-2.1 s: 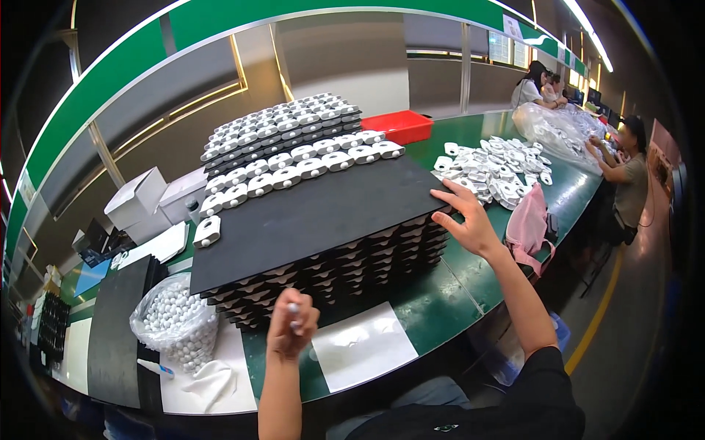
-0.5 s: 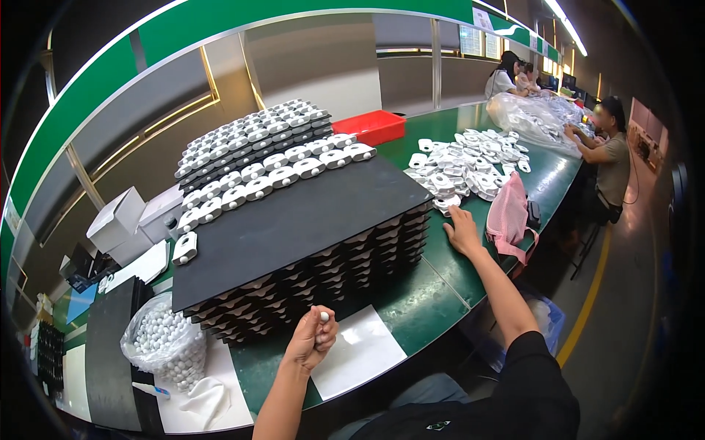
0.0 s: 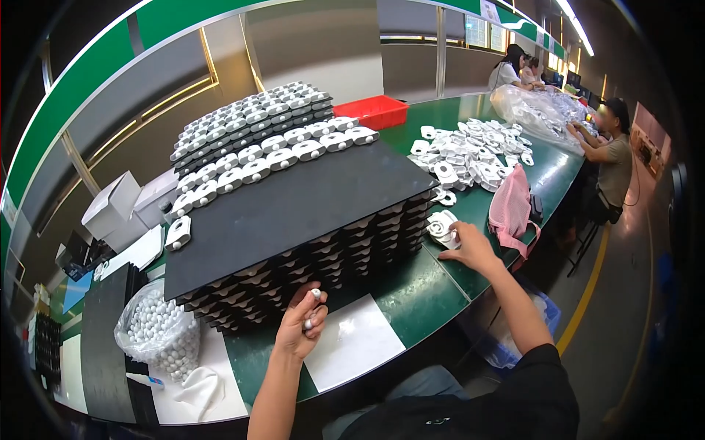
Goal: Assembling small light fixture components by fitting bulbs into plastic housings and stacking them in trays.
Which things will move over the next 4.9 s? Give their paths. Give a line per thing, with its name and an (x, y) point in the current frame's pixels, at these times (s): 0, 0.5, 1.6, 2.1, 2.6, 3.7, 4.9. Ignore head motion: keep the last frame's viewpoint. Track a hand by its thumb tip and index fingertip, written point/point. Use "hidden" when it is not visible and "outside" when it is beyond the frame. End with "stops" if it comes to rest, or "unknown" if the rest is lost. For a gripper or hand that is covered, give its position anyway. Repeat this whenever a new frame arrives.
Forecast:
white plastic housing: (442, 228) (462, 230) (342, 330) (339, 337) (372, 293) (356, 295) (348, 307)
small white bulb: (315, 294) (318, 291) (313, 288) (316, 291) (345, 308) hidden hidden
left hand: (310, 294)/(316, 287) (311, 292)/(321, 289) (308, 294)/(314, 287) (314, 297)/(318, 286) (345, 314)/(342, 305) (355, 320)/(344, 316) (346, 311)/(351, 315)
right hand: (445, 252)/(456, 233) (476, 233)/(474, 228) (356, 330)/(354, 324) (356, 334)/(351, 328) (375, 297)/(369, 289) (370, 300)/(362, 298) (363, 307)/(353, 300)

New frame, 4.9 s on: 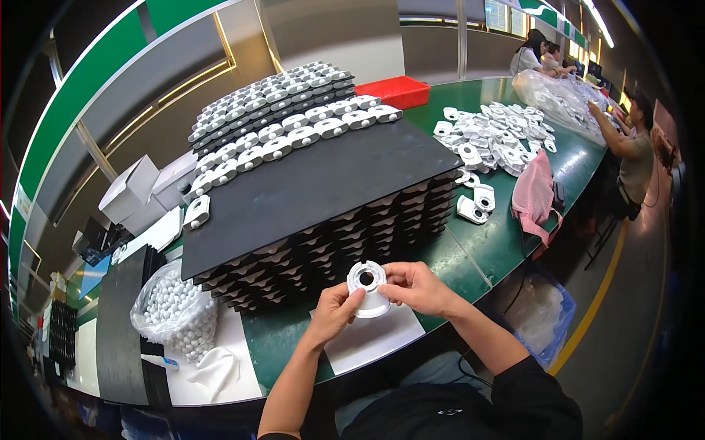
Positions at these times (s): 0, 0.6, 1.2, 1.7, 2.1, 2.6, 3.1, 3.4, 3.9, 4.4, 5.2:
right hand: (383, 288)/(373, 281) (380, 270)/(379, 268) (378, 259)/(370, 249) (372, 266)/(374, 259) (367, 260)/(366, 249) (368, 260)/(370, 251) (370, 266)/(374, 256) (374, 273)/(379, 261) (387, 276)/(388, 263) (381, 267)/(386, 252) (373, 280)/(369, 261)

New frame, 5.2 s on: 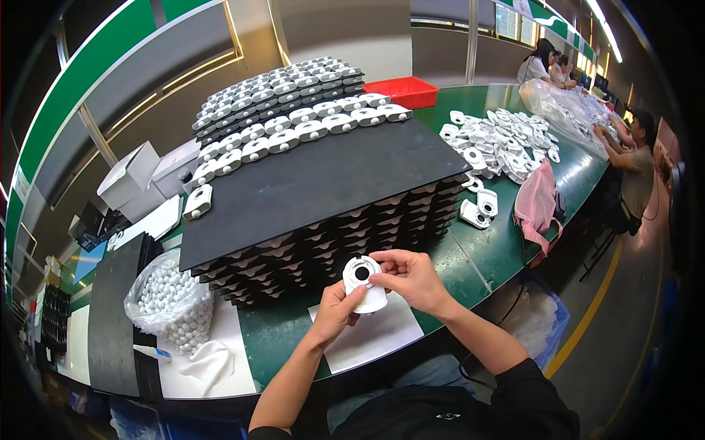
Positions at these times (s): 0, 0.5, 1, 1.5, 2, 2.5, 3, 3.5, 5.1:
white plastic housing: (365, 284) (361, 281) (378, 293) (377, 297) (364, 277) (367, 279) (368, 281) (385, 274) (373, 281)
left hand: (364, 285)/(372, 290) (367, 288)/(370, 292) (363, 285)/(368, 295) (362, 283)/(359, 294) (364, 287)/(368, 286) (367, 289)/(370, 289) (371, 291)/(374, 293) (328, 272)/(339, 285) (300, 287)/(306, 295)
right hand: (375, 279)/(371, 259) (373, 273)/(365, 262) (379, 278)/(368, 277) (374, 280)/(370, 280) (376, 277)/(372, 261) (376, 274)/(374, 261) (375, 277)/(377, 265) (401, 269)/(400, 270) (379, 282)/(371, 278)

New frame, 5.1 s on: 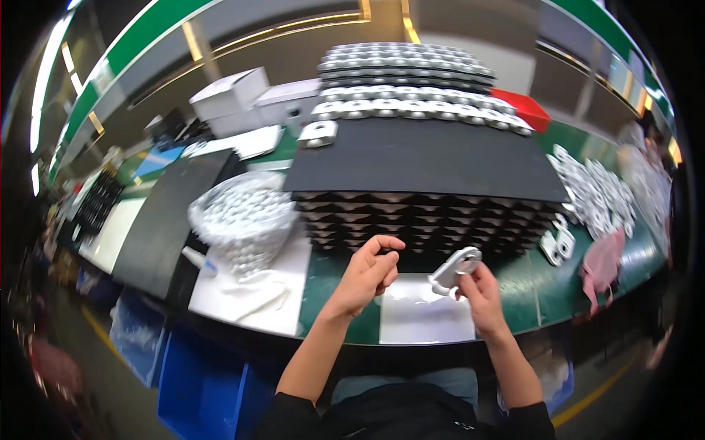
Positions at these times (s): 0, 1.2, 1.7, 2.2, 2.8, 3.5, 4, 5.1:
white plastic housing: (454, 271) (360, 264) (348, 275) (359, 268) (359, 266) (368, 260) (373, 249) (354, 135)
white wiping cloth: (256, 294) (356, 291) (342, 307) (331, 309) (352, 284) (358, 303) (280, 278) (279, 284)
left hand: (391, 250)/(392, 260) (358, 289)/(344, 284) (324, 300)/(326, 294) (304, 271)/(326, 269) (362, 286)/(346, 270) (338, 271)/(338, 279) (259, 260)/(252, 269) (259, 300)/(259, 290)
right hand: (460, 273)/(453, 267) (376, 275)/(363, 280) (364, 282)/(355, 285) (372, 277)/(360, 280) (375, 276)/(366, 279) (381, 268)/(367, 258) (377, 263)/(366, 260) (364, 125)/(367, 128)

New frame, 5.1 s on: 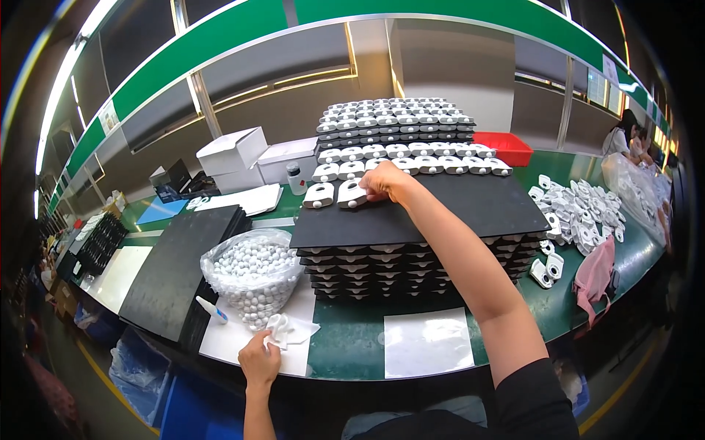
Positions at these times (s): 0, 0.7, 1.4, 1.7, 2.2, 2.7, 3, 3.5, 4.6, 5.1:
white plastic housing: (541, 274) (541, 274) (541, 274) (541, 274) (538, 271) (526, 307) (517, 316) (436, 326) (440, 322) (471, 302)
small white bulb: hidden hidden hidden hidden (351, 330) (434, 294) (430, 292) (423, 282) (430, 284) (443, 302)
left hand: (270, 344)/(269, 336) (261, 260)/(263, 257) (311, 194)/(305, 205) (303, 197)/(300, 202) (353, 322)/(356, 320) (432, 282)/(437, 297) (427, 285)/(436, 290) (419, 282)/(424, 281) (425, 288)/(431, 283) (439, 306)/(441, 301)
right hand: (361, 184)/(364, 186) (372, 190)/(373, 183) (366, 199)/(366, 195) (389, 207)/(385, 191) (531, 295)/(543, 274) (528, 315)/(540, 297) (515, 323)/(525, 315) (446, 332)/(443, 330) (446, 328)/(444, 321) (473, 307)/(471, 298)

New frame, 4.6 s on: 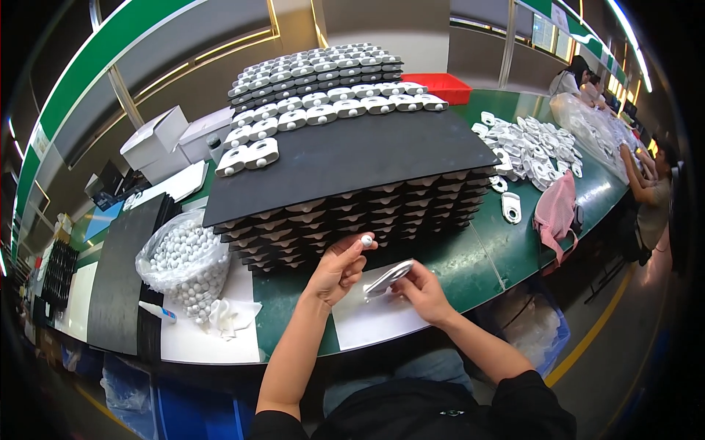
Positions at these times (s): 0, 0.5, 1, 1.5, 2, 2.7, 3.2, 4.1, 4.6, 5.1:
white plastic housing: (388, 279) (419, 253) (417, 257) (393, 261) (320, 135) (293, 144) stops
white plastic housing: (511, 207) (511, 207) (511, 207) (511, 207) (511, 207) (511, 207) (505, 222) (414, 275) (372, 290) (371, 295)
small white bulb: (367, 240) (386, 257) (389, 265) hidden hidden (295, 153) stops
left hand: (362, 245)/(369, 237) (382, 263)/(384, 256) (385, 264)/(387, 264) (376, 266)/(373, 271) (379, 255)/(382, 255) (362, 253)/(369, 248) (366, 249)/(359, 264) (371, 254)/(372, 247) (366, 246)/(372, 245) (366, 249)/(372, 243)
right hand: (397, 284)/(393, 277) (423, 258)/(418, 248) (420, 260)/(417, 254) (406, 260)/(401, 254) (333, 129)/(335, 119) (436, 106)/(434, 90) (494, 237)/(503, 232) (433, 275)/(428, 269) (386, 292)/(383, 285) (389, 291)/(385, 284)

